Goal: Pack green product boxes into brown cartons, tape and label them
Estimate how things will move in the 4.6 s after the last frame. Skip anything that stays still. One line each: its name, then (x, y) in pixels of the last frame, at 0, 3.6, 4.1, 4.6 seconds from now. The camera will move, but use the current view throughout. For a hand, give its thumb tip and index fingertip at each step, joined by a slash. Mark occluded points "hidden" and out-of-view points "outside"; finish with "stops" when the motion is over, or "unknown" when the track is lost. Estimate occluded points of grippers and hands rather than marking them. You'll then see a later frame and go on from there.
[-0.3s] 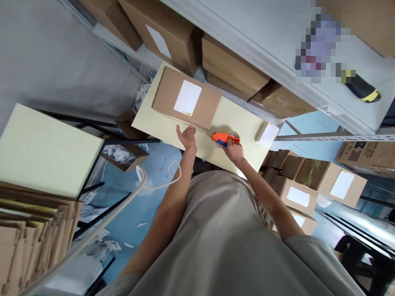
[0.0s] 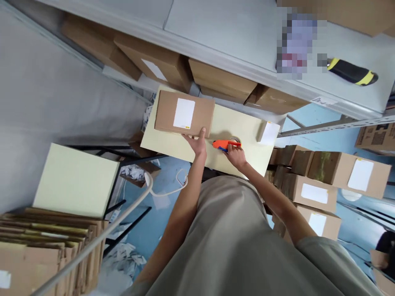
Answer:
orange and blue tape dispenser: (226, 145) hidden (230, 155) (224, 143)
brown carton with white label: (184, 114) (189, 123) stops
left hand: (197, 127)/(180, 128) (214, 139)/(205, 125) (213, 140)/(207, 128) (212, 144)/(209, 131)

